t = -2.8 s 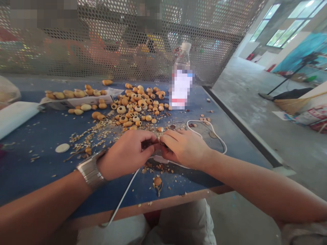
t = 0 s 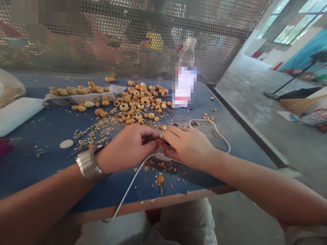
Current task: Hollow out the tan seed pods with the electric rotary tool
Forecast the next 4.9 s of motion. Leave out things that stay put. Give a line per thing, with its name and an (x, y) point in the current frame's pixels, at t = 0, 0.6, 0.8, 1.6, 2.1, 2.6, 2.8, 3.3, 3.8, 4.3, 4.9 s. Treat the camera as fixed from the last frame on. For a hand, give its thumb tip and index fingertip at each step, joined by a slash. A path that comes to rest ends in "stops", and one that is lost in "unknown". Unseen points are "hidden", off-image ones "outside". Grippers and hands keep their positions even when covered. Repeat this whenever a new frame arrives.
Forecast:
black electric rotary tool: (170, 146) hidden hidden hidden hidden hidden (168, 135) (175, 137) (169, 154) (168, 153) (182, 119)
tan seed pod: hidden hidden hidden hidden hidden hidden hidden hidden (135, 129) (136, 129) (146, 117)
left hand: (162, 144)/(159, 148) (159, 136)/(154, 146) (159, 134)/(152, 148) (160, 140)/(153, 153) (160, 143)/(156, 153) (160, 140)/(161, 146) (158, 131)/(154, 141) (160, 132)/(162, 145) (130, 112)/(131, 116) (136, 130)/(140, 132) (146, 122)/(147, 117)
right hand: (165, 143)/(166, 143) (163, 141)/(165, 138) (162, 140)/(162, 135) (162, 143)/(165, 142) (163, 146)/(166, 145) (163, 144)/(165, 143) (162, 141)/(161, 132) (166, 145)/(163, 133) (163, 164)/(162, 156) (168, 159)/(164, 156) (168, 126)/(175, 126)

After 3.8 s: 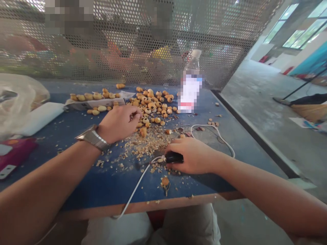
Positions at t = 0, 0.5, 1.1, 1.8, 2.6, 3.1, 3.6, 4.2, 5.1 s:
black electric rotary tool: (174, 157) (173, 156) (187, 124) (189, 133) (189, 135) (188, 134) (188, 134) (188, 134) (192, 127)
tan seed pod: (143, 132) (144, 132) (153, 121) (160, 133) (161, 135) (161, 136) (161, 135) (161, 135) (162, 130)
left hand: (139, 116)/(140, 120) (144, 133)/(147, 135) (153, 126)/(154, 121) (162, 138)/(161, 132) (164, 138)/(163, 135) (163, 138)/(163, 136) (162, 138)/(163, 136) (163, 138)/(164, 135) (163, 135)/(164, 129)
right hand: (168, 167)/(167, 158) (173, 162)/(169, 159) (174, 130)/(181, 131) (180, 140)/(185, 132) (178, 143)/(184, 133) (179, 142)/(185, 133) (178, 142)/(185, 133) (178, 142)/(186, 134) (180, 134)/(187, 129)

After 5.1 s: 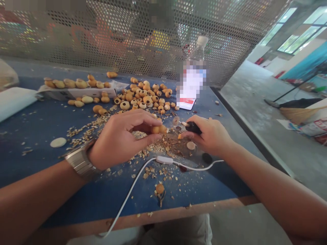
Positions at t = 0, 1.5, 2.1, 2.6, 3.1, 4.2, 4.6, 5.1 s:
black electric rotary tool: (193, 127) (189, 132) stops
right hand: (180, 135)/(187, 128) (179, 141)/(178, 130) stops

